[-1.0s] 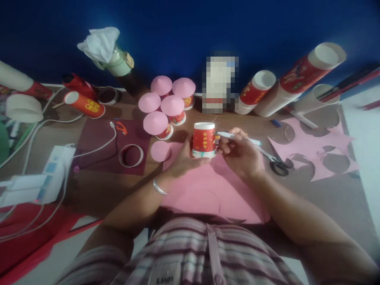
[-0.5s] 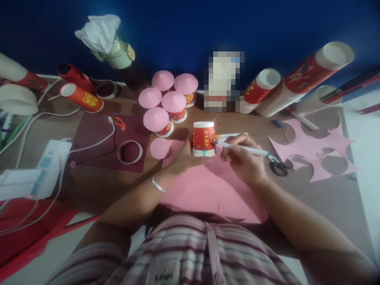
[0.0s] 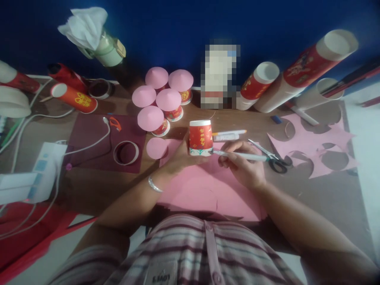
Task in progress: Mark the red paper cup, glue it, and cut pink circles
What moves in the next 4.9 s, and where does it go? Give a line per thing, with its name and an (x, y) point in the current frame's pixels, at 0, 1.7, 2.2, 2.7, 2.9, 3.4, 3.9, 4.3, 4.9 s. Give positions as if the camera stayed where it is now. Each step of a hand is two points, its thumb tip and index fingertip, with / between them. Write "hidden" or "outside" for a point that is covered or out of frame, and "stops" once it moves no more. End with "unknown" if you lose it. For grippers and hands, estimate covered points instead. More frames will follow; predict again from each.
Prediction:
white marker with teal end: (239, 155) (238, 154) (238, 158) (235, 171) (234, 170) (235, 171) (237, 166) (236, 169) (236, 170)
right hand: (228, 155)/(228, 156) (230, 152)/(229, 151) (225, 157)/(225, 155) (220, 169)/(218, 164) (220, 167)/(218, 162) (219, 167)/(220, 161) (221, 162)/(220, 159) (221, 165)/(220, 160) (219, 165)/(221, 160)

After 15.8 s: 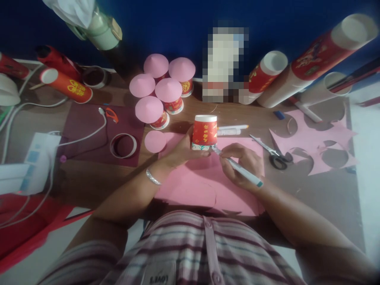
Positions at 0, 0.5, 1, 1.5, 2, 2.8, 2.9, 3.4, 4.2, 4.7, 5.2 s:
white marker with teal end: (237, 166) (238, 169) (238, 167) (238, 167) (239, 169) (238, 167) (239, 167) (238, 169) (240, 169) (247, 156) (248, 153)
left hand: (214, 154)/(210, 133) (213, 154)/(209, 132) (214, 154)/(210, 129) (214, 155)/(210, 131) (214, 155)/(209, 132) (213, 153)/(210, 133) (212, 153)/(210, 133) (214, 156)/(210, 129) (215, 158)/(212, 126) (209, 155)/(209, 127) (211, 149)/(212, 125)
right hand: (222, 158)/(222, 158) (222, 161)/(222, 161) (222, 160)/(221, 159) (221, 159)/(221, 159) (222, 160)/(222, 162) (223, 159)/(224, 160) (224, 159)/(224, 161) (222, 161)/(222, 163) (223, 163)/(223, 164) (233, 153)/(235, 146) (233, 152)/(234, 143)

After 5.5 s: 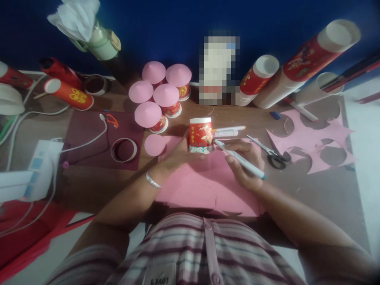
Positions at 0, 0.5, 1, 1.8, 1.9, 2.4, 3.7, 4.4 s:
white marker with teal end: (239, 158) (239, 160) (236, 171) (234, 171) stops
right hand: (225, 157)/(225, 149) (225, 158)/(225, 150) (219, 164)/(217, 161) stops

